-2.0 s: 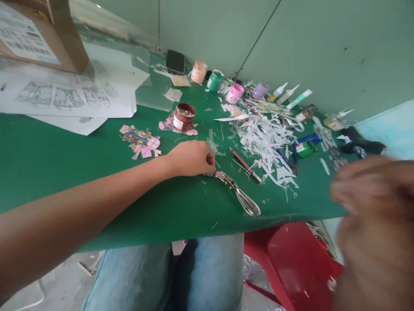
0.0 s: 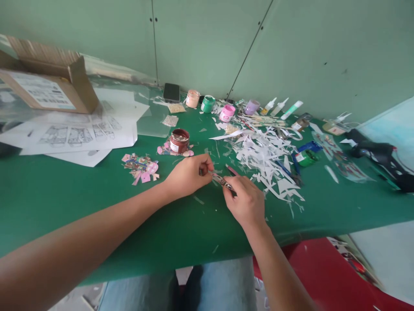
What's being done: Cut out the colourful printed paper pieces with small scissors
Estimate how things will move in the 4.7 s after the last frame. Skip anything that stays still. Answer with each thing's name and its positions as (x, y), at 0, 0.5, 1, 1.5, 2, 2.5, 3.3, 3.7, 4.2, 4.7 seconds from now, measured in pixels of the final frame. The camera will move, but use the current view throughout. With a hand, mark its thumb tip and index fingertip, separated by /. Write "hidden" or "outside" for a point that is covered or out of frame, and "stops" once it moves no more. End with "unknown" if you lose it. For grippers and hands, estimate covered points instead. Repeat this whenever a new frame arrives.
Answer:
metal hole-punch pliers: (225, 183) (235, 176) (232, 181) (231, 184) (229, 184) (217, 184) (212, 181) stops
dark red paint jar: (179, 141) (179, 141) (179, 141) (179, 141) (181, 144) (180, 134) (207, 132) stops
small colourful paper cutout: (211, 173) (217, 167) (173, 157) hidden hidden hidden hidden hidden hidden hidden
left hand: (210, 176)/(210, 173) (218, 173)/(217, 166) (169, 157)/(172, 157) (165, 151)/(165, 147) (169, 150)/(173, 134) (182, 145)/(177, 125) (163, 136)/(167, 132) (158, 124)/(164, 128) (143, 99)/(155, 122) (162, 119)/(169, 145)
right hand: (230, 182)/(223, 182) (235, 178)/(234, 173) (230, 182)/(229, 180) (228, 183)/(227, 181) (228, 184)/(226, 182) (215, 187)/(214, 176) (198, 133)/(209, 123) (183, 141)/(183, 137) (175, 154)/(182, 141) (179, 151)/(182, 144)

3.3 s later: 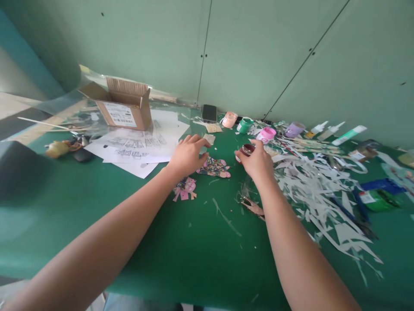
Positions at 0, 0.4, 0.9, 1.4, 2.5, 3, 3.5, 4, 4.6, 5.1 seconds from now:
metal hole-punch pliers: (253, 206) (253, 206) (253, 206) (253, 206) (253, 206) (273, 220) (297, 237) (299, 241) (300, 242) (312, 257)
wide colourful paper cutout with pink ends: (217, 170) (217, 170) (214, 165) (222, 166) (276, 211) (282, 218) (267, 217) (267, 220) (268, 222) (268, 224)
left hand: (205, 152)/(209, 149) (204, 142)/(208, 145) (200, 122)/(204, 141) (215, 141)/(214, 164) (264, 198)/(266, 194) (265, 205)/(272, 201) (253, 204)/(259, 202) (255, 206)/(258, 205) stops
right hand: (238, 152)/(250, 142) (224, 160)/(224, 155) (213, 170)/(220, 158) (217, 168)/(220, 161) (290, 212)/(285, 196) (282, 217)/(279, 212) (301, 243)/(295, 237) (302, 245)/(295, 240) (303, 246)/(297, 239) (383, 259)/(356, 248)

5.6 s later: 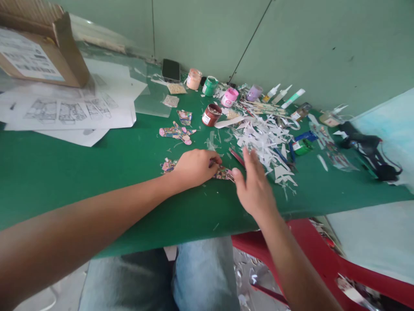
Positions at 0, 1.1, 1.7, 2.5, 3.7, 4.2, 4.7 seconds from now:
metal hole-punch pliers: hidden (243, 176) (254, 184) (246, 190) (249, 193) (249, 193) (242, 189)
wide colourful paper cutout with pink ends: (224, 174) (228, 168) (224, 161) (219, 173) (223, 174) stops
left hand: (214, 166)/(218, 165) (221, 165)/(218, 166) (232, 159)/(221, 163) (210, 160)/(215, 157) (213, 162)/(217, 159) (213, 163)/(218, 159) (220, 163)/(221, 157)
right hand: (236, 168)/(242, 147) (243, 180)/(242, 180) (250, 187)/(247, 185) (242, 190)/(239, 187) (309, 172)/(294, 161) (277, 160)/(275, 189) (236, 190)/(237, 184)

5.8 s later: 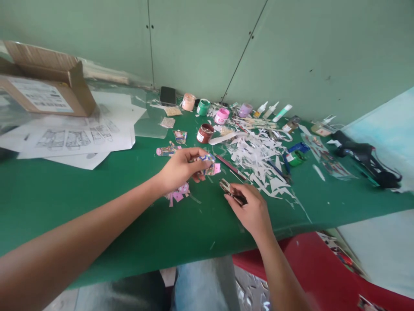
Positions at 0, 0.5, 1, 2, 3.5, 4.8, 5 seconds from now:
wide colourful paper cutout with pink ends: (209, 166) (184, 153) (188, 156) (181, 172) (173, 171) stops
narrow colourful paper cutout with peach end: hidden hidden hidden hidden (181, 154) (212, 183) (213, 184)
left hand: (212, 163)/(207, 165) (186, 148)/(191, 144) (189, 154)/(190, 148) (186, 176)/(191, 176) (179, 149)/(180, 149) (211, 186)/(216, 182) (212, 188)/(216, 182)
right hand: (228, 193)/(228, 189) (227, 194)/(228, 191) (228, 194)/(228, 191) (227, 194)/(228, 192) (227, 194)/(229, 192) (237, 197)/(233, 195) (236, 197)/(232, 194)

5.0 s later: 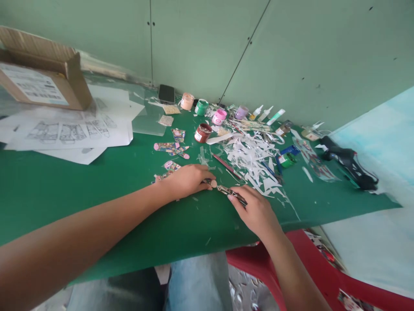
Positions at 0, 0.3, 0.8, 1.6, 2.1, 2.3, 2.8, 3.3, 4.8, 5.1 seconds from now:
narrow colourful paper cutout with peach end: (210, 182) (211, 184) (214, 185) (215, 185) (215, 185) (213, 185) (218, 186) hidden (211, 161) (204, 164)
left hand: (208, 186)/(213, 181) (210, 187)/(214, 182) (216, 191)/(217, 184) (216, 191)/(218, 185) (216, 191)/(218, 185) (216, 191)/(217, 186) (216, 184)/(215, 186) (216, 180)/(218, 187) (208, 164)/(216, 160) (207, 169)/(208, 163)
right hand: (232, 195)/(228, 193) (232, 196)/(229, 192) (232, 196)/(229, 193) (281, 182)/(266, 186) unknown

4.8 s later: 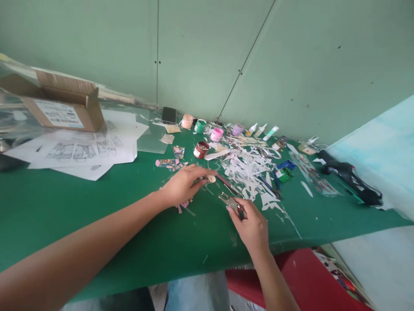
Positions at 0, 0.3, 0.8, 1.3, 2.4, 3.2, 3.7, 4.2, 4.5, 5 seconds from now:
metal hole-punch pliers: (232, 204) (228, 205) (229, 210) (229, 212) (231, 213) (234, 215) (226, 211) (226, 206) (226, 209) (229, 204)
narrow colourful paper cutout with peach end: (208, 178) (202, 181) (208, 196) (208, 194) (213, 201) (214, 201) (214, 202) (212, 192) (211, 186) (209, 175)
left hand: (206, 181)/(213, 177) (205, 186)/(207, 179) (201, 188)/(199, 187) (203, 187)/(200, 183) (204, 191)/(207, 185) (204, 191)/(208, 185) (206, 190)/(210, 186) (213, 193)/(209, 196) (210, 194)/(208, 199) (207, 174)/(205, 181)
right hand: (230, 206)/(231, 202) (229, 208)/(228, 203) (227, 211)/(226, 206) (227, 212)/(227, 208) (227, 215)/(230, 207) unknown

